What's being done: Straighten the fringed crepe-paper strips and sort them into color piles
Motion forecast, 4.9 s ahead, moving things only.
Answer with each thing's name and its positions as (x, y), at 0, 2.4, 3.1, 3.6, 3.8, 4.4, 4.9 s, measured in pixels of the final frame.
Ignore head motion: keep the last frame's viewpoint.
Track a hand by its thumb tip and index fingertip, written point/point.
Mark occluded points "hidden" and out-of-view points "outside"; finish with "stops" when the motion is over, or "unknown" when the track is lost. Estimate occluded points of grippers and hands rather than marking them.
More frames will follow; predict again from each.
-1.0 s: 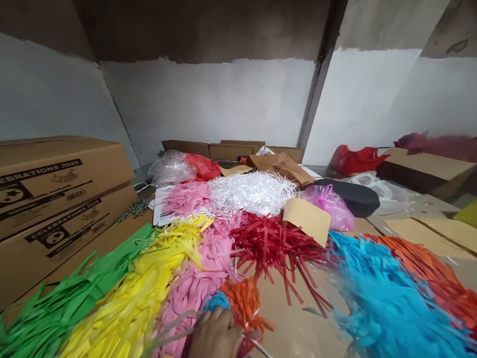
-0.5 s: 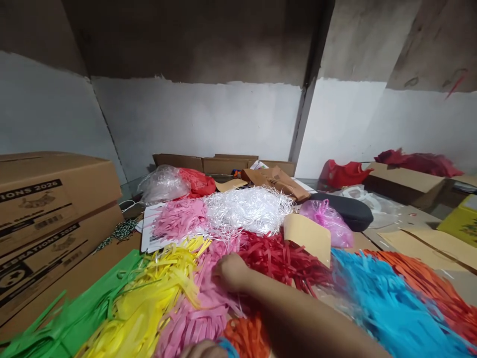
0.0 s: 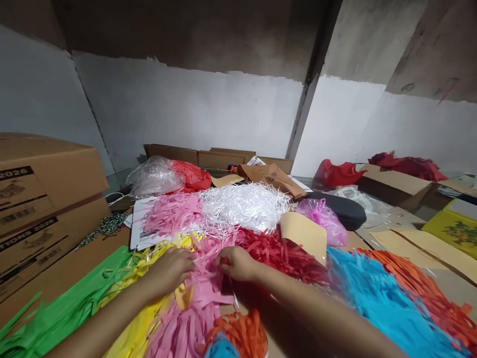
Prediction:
pink fringed crepe-paper strip: (206, 265) outside (303, 356) outside outside outside outside
right hand: (218, 263)/(215, 263) outside/(328, 321) outside/(320, 344) (323, 354)/outside outside/(314, 357) (311, 349)/(310, 347) (313, 346)/(310, 335)

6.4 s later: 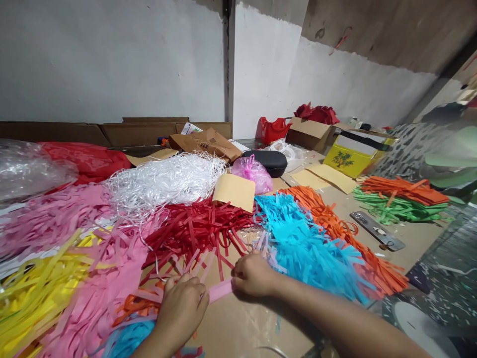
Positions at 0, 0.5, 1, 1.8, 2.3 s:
pink fringed crepe-paper strip: (219, 290) (229, 284) (221, 286) (220, 288) (216, 286)
left hand: (203, 287)/(204, 304) (209, 297)/(214, 293) (213, 295)/(216, 292) (204, 289)/(211, 292) (213, 288)/(216, 293)
right hand: (235, 280)/(238, 285) (245, 268)/(240, 267) (228, 287)/(230, 284) (229, 281)/(231, 276) (223, 287)/(226, 281)

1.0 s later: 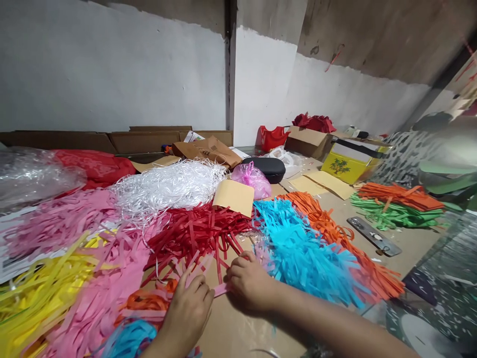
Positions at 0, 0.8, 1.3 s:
left hand: (212, 298)/(214, 295) (203, 291)/(210, 295) (212, 290)/(215, 296)

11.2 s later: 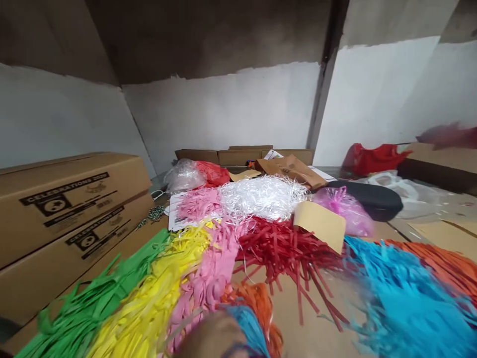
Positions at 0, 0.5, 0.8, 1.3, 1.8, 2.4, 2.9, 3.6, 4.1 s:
orange and blue fringe bundle: (247, 320) (238, 327) stops
left hand: (226, 312)/(229, 312) (165, 279)/(167, 284) (166, 276)/(167, 286) (165, 265)/(157, 273) (161, 267)/(160, 261) (160, 257)/(157, 264) (164, 261)/(165, 268) (175, 260)/(162, 267) unknown

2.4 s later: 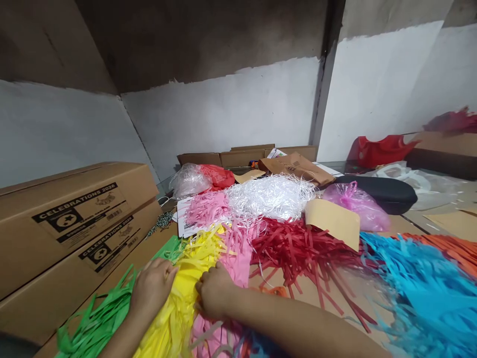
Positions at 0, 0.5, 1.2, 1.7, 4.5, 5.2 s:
yellow fringed crepe-paper strip: (187, 278) (187, 278) (186, 278) (185, 278) (327, 319) (324, 316)
left hand: (174, 266)/(171, 274) (179, 270)/(180, 277) (189, 268)/(177, 277) unknown
right hand: (193, 307)/(201, 290) (194, 275)/(198, 263) (192, 294)/(193, 277) (187, 318)/(195, 286) (344, 316)/(343, 318) (338, 305)/(335, 300)

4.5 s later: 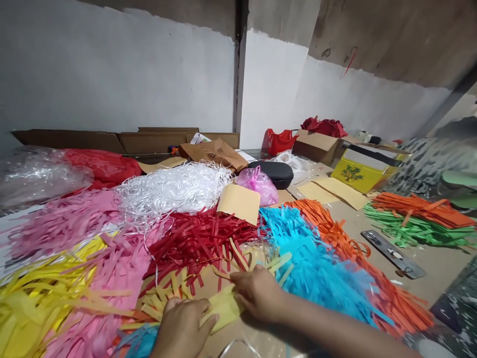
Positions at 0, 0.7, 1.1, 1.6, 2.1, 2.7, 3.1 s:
yellow fringed crepe-paper strip: (223, 307) (222, 304) (229, 299) (226, 297) (225, 299) (225, 305) (224, 316)
left hand: (209, 307)/(208, 322) (202, 308)/(207, 309) (221, 322)/(217, 321) (213, 316)/(214, 315) (207, 311)/(210, 311) (201, 325)/(213, 315) (211, 333)/(218, 333)
right hand: (237, 296)/(236, 297) (235, 286)/(234, 282) (243, 295)/(243, 295) (238, 295)/(237, 291) (241, 302)/(236, 293) (240, 301)/(246, 304) (238, 324)/(247, 322)

